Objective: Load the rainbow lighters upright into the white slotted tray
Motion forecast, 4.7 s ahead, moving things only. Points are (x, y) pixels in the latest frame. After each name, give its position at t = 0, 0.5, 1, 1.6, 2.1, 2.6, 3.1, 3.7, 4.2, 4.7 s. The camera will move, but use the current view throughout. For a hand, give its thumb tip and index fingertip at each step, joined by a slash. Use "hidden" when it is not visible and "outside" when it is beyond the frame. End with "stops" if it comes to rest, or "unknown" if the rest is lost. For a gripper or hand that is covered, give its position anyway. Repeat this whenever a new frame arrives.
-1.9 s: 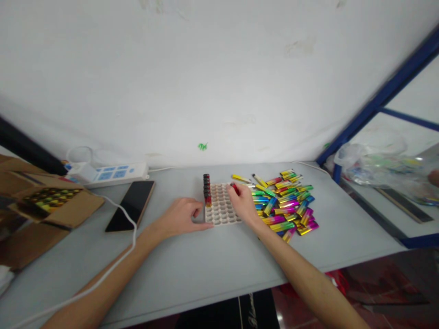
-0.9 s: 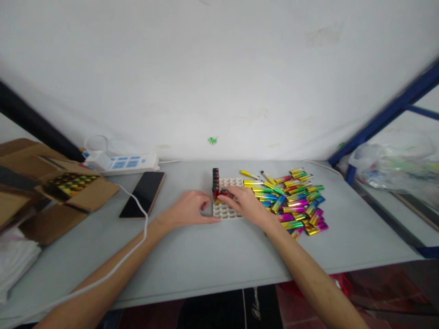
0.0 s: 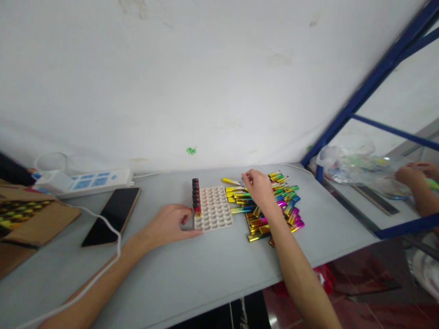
red-gold lighter: (262, 182) (261, 179) (255, 173) (226, 188) (226, 194) (211, 204) (199, 212) stops
red-gold lighter: hidden hidden hidden hidden hidden hidden hidden hidden (270, 190) (266, 181)
right hand: (242, 177)/(243, 181) (258, 181)/(260, 176) (252, 176)/(249, 173) (215, 182)/(222, 199) (214, 189)/(221, 201) (202, 202)/(215, 211) (195, 220)/(201, 215) (247, 180)/(247, 184) (264, 193)/(265, 193) (261, 186)/(263, 186)

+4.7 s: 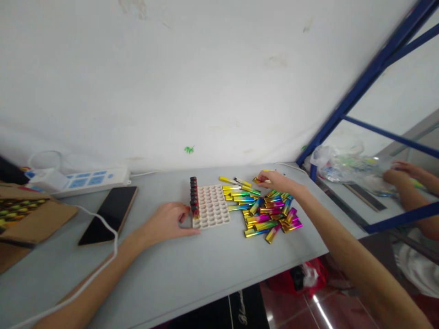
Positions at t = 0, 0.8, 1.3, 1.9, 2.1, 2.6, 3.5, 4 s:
red-gold lighter: (262, 180) (219, 190) (220, 196) (226, 194) (222, 193) (200, 212) (196, 219) (196, 219)
right hand: (257, 185)/(260, 185) (220, 187)/(221, 186) (215, 189)/(215, 192) (216, 191)/(224, 204) (211, 191)/(218, 200) (196, 212)/(204, 217) (220, 202)/(225, 207) (265, 182)/(263, 182)

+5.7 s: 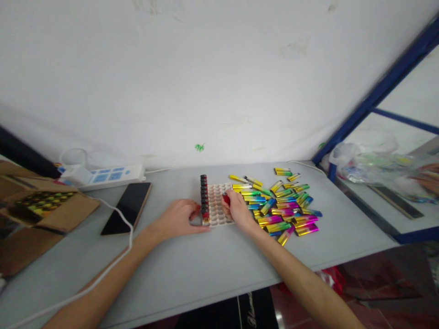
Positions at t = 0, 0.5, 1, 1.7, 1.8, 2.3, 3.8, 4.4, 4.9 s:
red-gold lighter: (226, 202) (217, 209) (208, 218) (205, 216) (206, 217) (206, 220) (202, 221) stops
gold lighter: (249, 181) (249, 181) (249, 181) (249, 181) (249, 181) (249, 181) (249, 181) (249, 181) (241, 175)
right hand: (226, 183)/(227, 205) (212, 205)/(215, 209) (207, 222)/(212, 217) (198, 227)/(210, 222) (199, 230)/(211, 223) (210, 228)/(215, 223) (213, 231)/(211, 208) (213, 226)/(213, 208) (236, 178)/(237, 176)

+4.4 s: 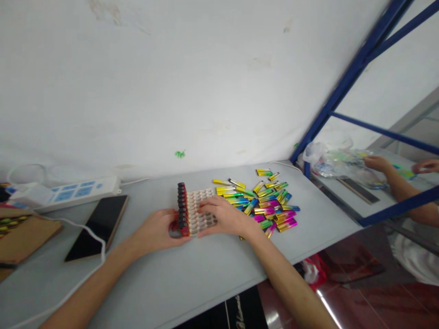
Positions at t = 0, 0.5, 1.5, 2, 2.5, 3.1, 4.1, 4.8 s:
gold lighter: (233, 182) (225, 180) (219, 185) (217, 187) (208, 192) (189, 187) stops
right hand: (197, 235)/(197, 215) (221, 183)/(221, 181) (209, 177)/(211, 187) (215, 178)/(219, 194) (207, 179)/(201, 192) (186, 182)/(193, 183) (226, 189)/(226, 188) (217, 186)/(222, 185)

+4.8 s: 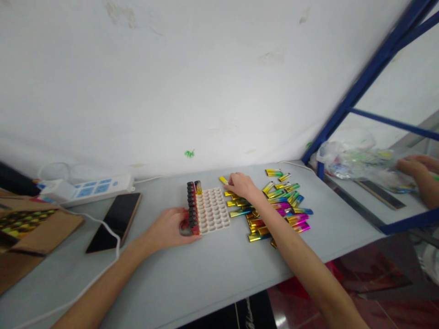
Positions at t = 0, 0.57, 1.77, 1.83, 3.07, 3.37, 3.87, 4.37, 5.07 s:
gold lighter: (226, 182) (228, 162) (225, 183) (225, 183) (199, 190) stops
right hand: (226, 186)/(230, 185) (232, 164)/(230, 171) (217, 181)/(226, 193) (216, 181)/(225, 192) (198, 191)/(202, 188) (197, 191)/(201, 190) (198, 192)/(202, 194) (216, 209)/(215, 208) (213, 207)/(213, 207)

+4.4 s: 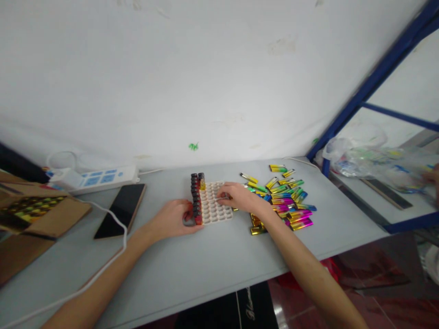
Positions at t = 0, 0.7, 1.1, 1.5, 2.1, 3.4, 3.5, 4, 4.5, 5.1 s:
gold lighter: (250, 178) (250, 178) (250, 178) (250, 178) (250, 178) (250, 178) (250, 178) (250, 178) (244, 175) (228, 170)
right hand: (218, 202)/(218, 201) (216, 200)/(216, 200) (216, 200)/(215, 200) (217, 200)/(214, 202) (217, 201)/(216, 201) (216, 199)/(216, 201) (217, 199)/(216, 201) (215, 200)/(215, 200) (242, 176)/(243, 174) (221, 168)/(224, 178)

